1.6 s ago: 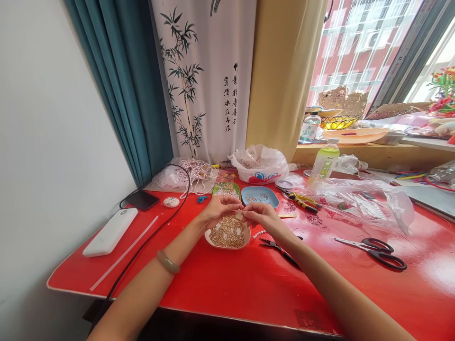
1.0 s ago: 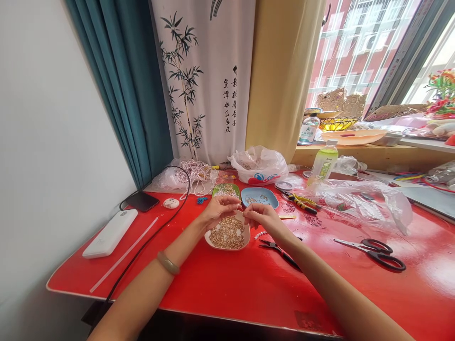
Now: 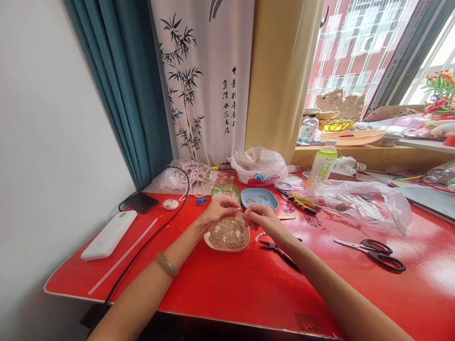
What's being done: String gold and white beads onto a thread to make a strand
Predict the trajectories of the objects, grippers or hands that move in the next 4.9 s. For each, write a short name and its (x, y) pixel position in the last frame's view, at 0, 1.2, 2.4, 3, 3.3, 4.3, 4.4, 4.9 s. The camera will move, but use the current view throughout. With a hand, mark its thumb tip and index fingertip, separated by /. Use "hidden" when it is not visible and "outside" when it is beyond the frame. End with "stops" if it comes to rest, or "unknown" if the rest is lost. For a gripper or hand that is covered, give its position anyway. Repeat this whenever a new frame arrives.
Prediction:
white and gold beaded strand: (259, 235) (259, 235) (261, 232) (258, 236) (254, 236) (233, 204) stops
left hand: (239, 211)/(239, 208) (239, 210)/(238, 207) (241, 216)/(241, 216) (253, 219)/(255, 218) (250, 212)/(249, 214) (219, 187)/(217, 187) stops
right hand: (245, 216)/(246, 221) (244, 215)/(245, 220) (251, 203)/(250, 209) (257, 201)/(254, 204) (268, 190)/(258, 189) (243, 216)/(239, 223) stops

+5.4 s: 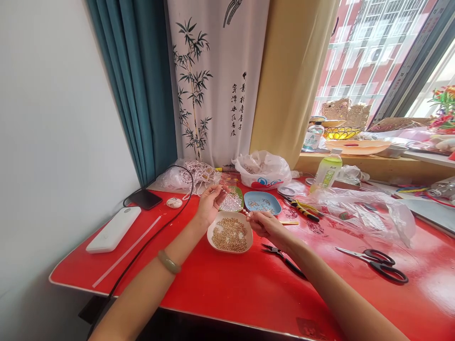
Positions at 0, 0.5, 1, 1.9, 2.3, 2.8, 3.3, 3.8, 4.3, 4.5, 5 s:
white and gold beaded strand: (238, 204) (239, 203) (241, 206) (242, 206) (242, 206) (243, 207) (243, 208) (244, 209) (245, 209) stops
left hand: (222, 188)/(220, 189) (223, 191)/(222, 191) (226, 192)/(224, 193) (229, 193)/(227, 194) (232, 194)/(227, 196) (234, 195)/(230, 197) (236, 197)/(232, 200) (238, 198)/(235, 201) (241, 201)/(236, 203) (242, 202)/(238, 204) (245, 204)/(240, 206)
right hand: (251, 218)/(249, 222) (255, 219)/(256, 224) (256, 217)/(264, 222) (254, 217)/(258, 225) (255, 214)/(254, 224) (254, 215)/(253, 225) (253, 214)/(252, 223) (253, 214)/(250, 222) (253, 215)/(252, 223) stops

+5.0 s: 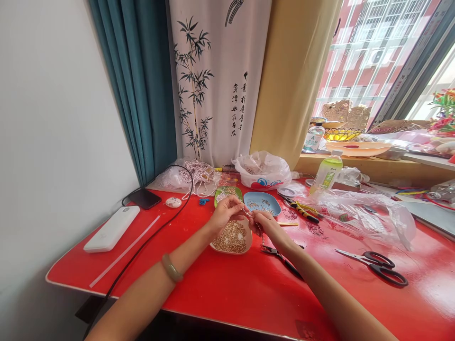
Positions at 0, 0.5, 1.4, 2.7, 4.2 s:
white and gold beaded strand: (247, 211) (248, 211) (247, 212) (256, 229) (259, 233)
left hand: (244, 205)/(240, 207) (246, 205)/(241, 208) (248, 208)/(244, 212) (252, 220)/(248, 222) (243, 210)/(242, 209)
right hand: (255, 220)/(255, 225) (253, 219)/(253, 226) (250, 214)/(247, 224) (249, 217)/(245, 216) (248, 219)/(250, 223)

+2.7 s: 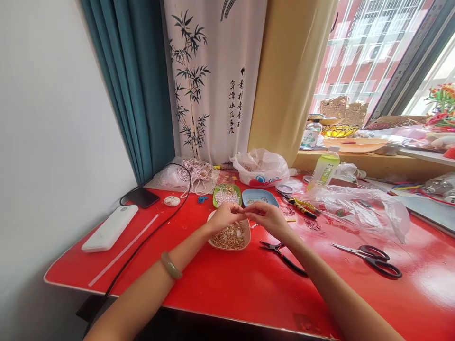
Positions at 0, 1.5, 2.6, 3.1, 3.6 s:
left hand: (250, 217)/(246, 219) (241, 207)/(241, 206) (241, 208)/(242, 208) (242, 209)/(243, 209) (240, 207)/(240, 204)

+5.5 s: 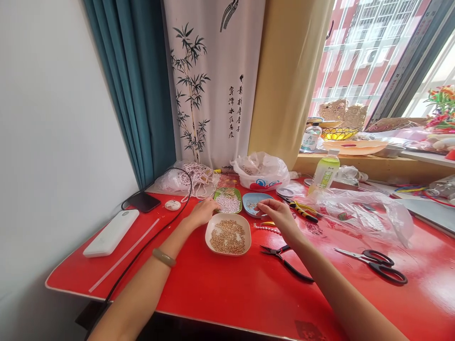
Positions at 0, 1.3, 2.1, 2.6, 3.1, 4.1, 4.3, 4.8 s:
white and gold beaded strand: (266, 228) (239, 215) (237, 202) (238, 202) (239, 205) stops
left hand: (216, 213)/(223, 213) (231, 197)/(233, 195) (219, 190)/(220, 188) (220, 193)/(221, 191) (223, 194)/(223, 193) (220, 193)/(221, 191) stops
right hand: (258, 204)/(259, 208) (248, 213)/(238, 222) (248, 218)/(242, 225) (255, 214)/(252, 222) (255, 218)/(256, 224) (254, 215)/(247, 221) (254, 215)/(247, 220) (251, 220)/(248, 228)

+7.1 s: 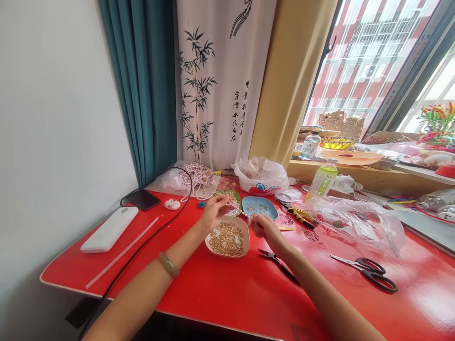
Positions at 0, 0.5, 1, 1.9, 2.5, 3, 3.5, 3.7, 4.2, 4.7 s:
white and gold beaded strand: (240, 210) (239, 210) (240, 212) (242, 215) (242, 215) (244, 216) (244, 215) (245, 216) (246, 218) (247, 219)
left hand: (230, 199)/(228, 201) (231, 200)/(230, 202) (235, 203)/(233, 204) (238, 205)/(237, 207) (240, 206)/(237, 209) (242, 208)/(240, 210) (242, 208)/(241, 212) (244, 210)/(242, 213) (246, 213)/(245, 216) (245, 215)/(246, 218)

